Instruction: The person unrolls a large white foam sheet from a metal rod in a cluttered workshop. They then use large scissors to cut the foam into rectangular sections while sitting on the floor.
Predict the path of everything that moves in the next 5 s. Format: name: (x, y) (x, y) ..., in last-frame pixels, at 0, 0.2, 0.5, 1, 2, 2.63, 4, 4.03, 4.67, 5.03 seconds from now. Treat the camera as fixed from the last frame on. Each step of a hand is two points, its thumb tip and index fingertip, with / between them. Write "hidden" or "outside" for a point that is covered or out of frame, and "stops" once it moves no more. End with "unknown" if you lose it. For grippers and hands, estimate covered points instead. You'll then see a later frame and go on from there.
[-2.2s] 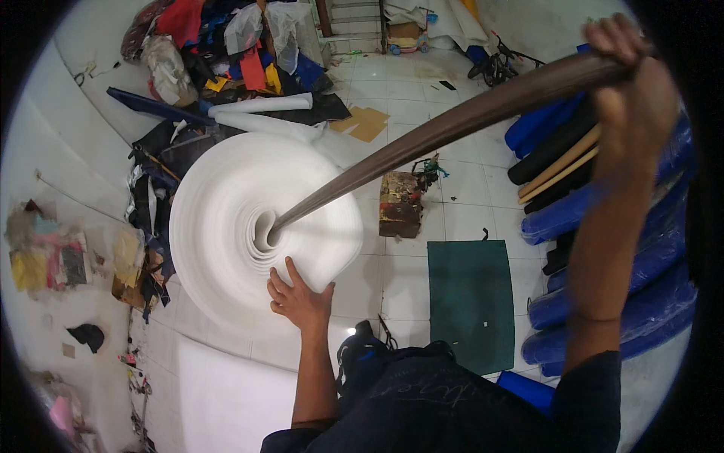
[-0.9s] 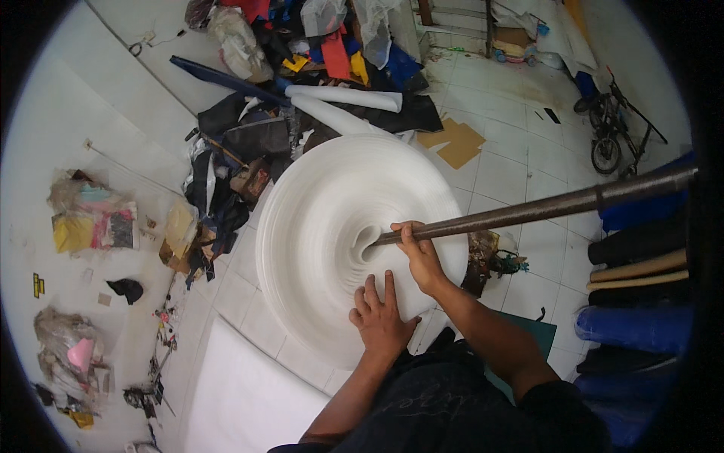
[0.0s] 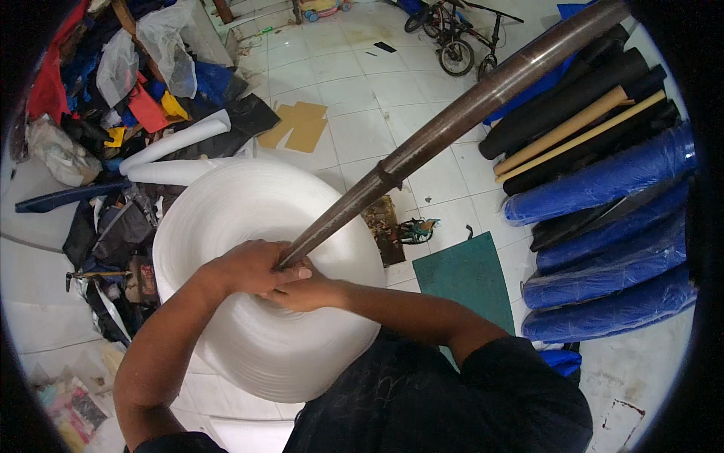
large white foam roll: (267, 281) (268, 278) (278, 277) (272, 277) (261, 312) (259, 311) (265, 333) (265, 333) (271, 331) (262, 312)
long metal rod: (436, 136) (424, 130) (409, 168) (393, 171) (354, 211) (351, 212) (361, 276) (361, 276) (361, 267) (381, 249)
left hand: (309, 279)/(290, 268) (309, 265)/(282, 261) (326, 260)/(298, 252) (331, 245)/(310, 237) (325, 252)/(314, 253) (334, 236)/(324, 240) (344, 289)/(333, 289) (345, 289)/(334, 289) (359, 281)/(350, 280) (356, 259)/(350, 254)
right hand: (267, 300)/(265, 281) (342, 285)/(338, 263) unknown

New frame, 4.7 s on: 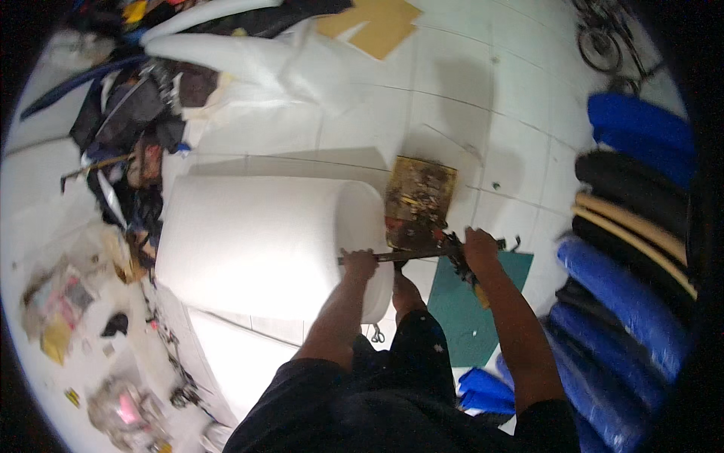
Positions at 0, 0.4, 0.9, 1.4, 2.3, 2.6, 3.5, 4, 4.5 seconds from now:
large white foam roll: (271, 247) (269, 223) (269, 223) (269, 223) (269, 223) (266, 231) (248, 299) (179, 253) (157, 229)
long metal rod: (387, 257) (420, 250) (172, 271) (172, 271) (172, 271) (172, 271) (138, 283) (109, 267) (97, 233)
left hand: (378, 265)/(369, 255) (378, 288)/(375, 273) (275, 388)/(276, 386) (248, 388)/(252, 386) (170, 311)/(172, 311) (181, 279)/(186, 282) (140, 278)/(143, 279) (110, 263)/(114, 261) (96, 228)/(103, 225)
right hand: (469, 241)/(470, 234) (466, 230)/(470, 223) (283, 318)/(285, 303) (241, 314)/(245, 303) (179, 285)/(172, 266) (179, 282)/(173, 268) (219, 388)/(224, 384) (109, 292)/(104, 285) (93, 275)/(90, 266)

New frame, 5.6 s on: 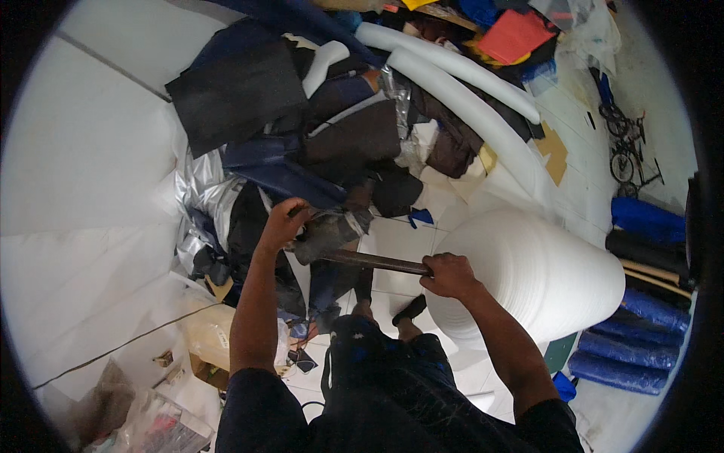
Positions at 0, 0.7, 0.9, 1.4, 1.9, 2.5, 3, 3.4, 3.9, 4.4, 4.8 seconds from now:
large white foam roll: (520, 277) (519, 264) (512, 265) (535, 286) (543, 297) (545, 285) (551, 277) (562, 272) (558, 269) stops
long metal rod: (379, 263) (386, 237) (367, 241) (399, 245) (436, 250) (614, 298) stops
left hand: (309, 213)/(307, 212) (341, 266)/(337, 259) (357, 264)/(350, 256) (346, 307)/(342, 298) (475, 259)/(436, 223) (468, 254)/(453, 235) (470, 273)/(465, 242) (453, 239)/(441, 223) (453, 245)/(438, 237) (453, 247)/(438, 243) (469, 280)/(458, 281)
right hand: (423, 281)/(430, 270) (411, 252)/(416, 242) (398, 253)/(402, 243) (426, 336)/(428, 324) (433, 444)/(430, 446) (440, 418)/(434, 419) (558, 366)/(556, 367) (609, 309)/(606, 311) (616, 289)/(608, 293) (615, 290)/(608, 294) (608, 296)/(598, 299)

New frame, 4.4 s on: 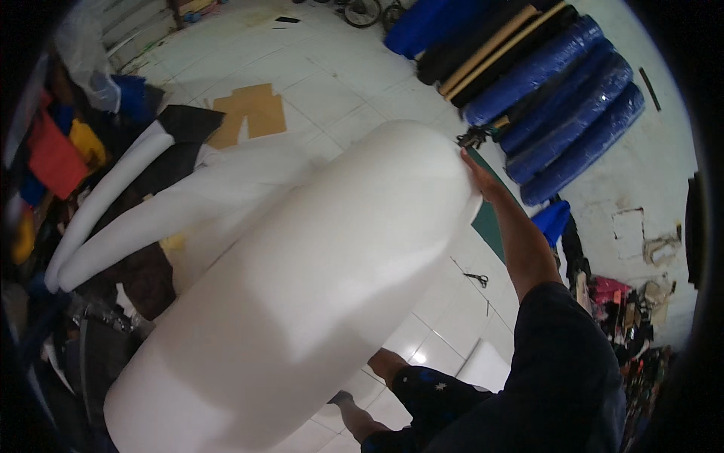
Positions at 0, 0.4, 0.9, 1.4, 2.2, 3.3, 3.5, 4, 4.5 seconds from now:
large white foam roll: (303, 289) (311, 281) (316, 280) (316, 280) (316, 280) (353, 247) (353, 244) (355, 242) (371, 222)
long metal rod: (483, 153) (483, 153) (483, 153) (483, 153) (458, 154) (477, 137) (475, 136) (456, 143) (467, 132)
left hand: (155, 440)/(151, 443) outside (360, 438)/(355, 437) (488, 257)/(479, 256) (452, 175)/(442, 179) (469, 164)/(459, 165) (464, 162)/(454, 164) (447, 164)/(438, 168) (457, 157)/(447, 160)
right hand: (465, 152)/(467, 159) (468, 165)/(463, 180) (517, 274)/(524, 279) (511, 173)/(510, 177) (474, 144)/(475, 150) (488, 127)/(485, 129) (486, 123)/(478, 123) (468, 127)/(461, 127) (492, 132)/(486, 127)

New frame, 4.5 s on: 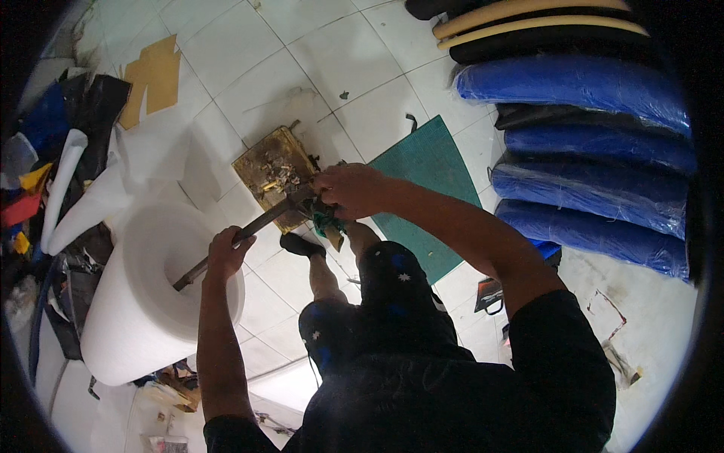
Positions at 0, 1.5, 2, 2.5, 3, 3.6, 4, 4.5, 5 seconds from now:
long metal rod: (247, 232) (246, 251) (245, 255) (250, 258) (251, 254) (250, 249) (248, 253) (245, 256) (227, 360)
green cord with tan piece: (328, 224) (339, 218) (336, 219) (334, 231) (336, 230) (345, 225) (349, 226) (347, 224) (329, 209)
left hand: (254, 239)/(243, 237) (261, 248)/(249, 247) (259, 251)/(248, 249) (261, 255)/(249, 253) (262, 251)/(252, 250) (268, 243)/(256, 241) (268, 243)/(256, 240) (269, 242)/(257, 237) (272, 240)/(250, 224)
right hand: (335, 211)/(330, 199) (338, 244)/(343, 241) (347, 228)/(339, 225) (347, 252)/(343, 247) (348, 243)/(347, 241) (346, 244)/(355, 223) (352, 244)/(348, 225) (354, 242)/(347, 224) (363, 239)/(354, 202)

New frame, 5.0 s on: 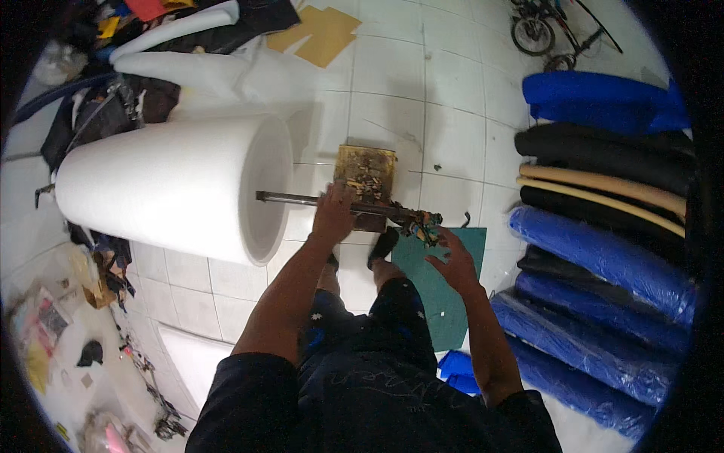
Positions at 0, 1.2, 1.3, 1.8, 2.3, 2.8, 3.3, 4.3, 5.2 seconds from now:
large white foam roll: (175, 187) (165, 171) (168, 174) (172, 173) (164, 184) (179, 169) (175, 174) (165, 172) (170, 182)
left hand: (353, 217)/(347, 193) (360, 370)/(361, 369) (349, 383)/(351, 382) (344, 386)/(346, 384) (266, 303)/(268, 301) (258, 267)/(266, 271) (240, 259)/(262, 247) (253, 269)/(246, 237) (242, 259)/(233, 235)
right hand: (431, 259)/(441, 231) (264, 217)/(234, 214) (263, 211)/(236, 202) (276, 121)/(255, 102) (258, 235)/(226, 212) (268, 138)/(238, 120) (257, 230)/(218, 211) (239, 226)/(207, 208) (222, 240)/(206, 240)

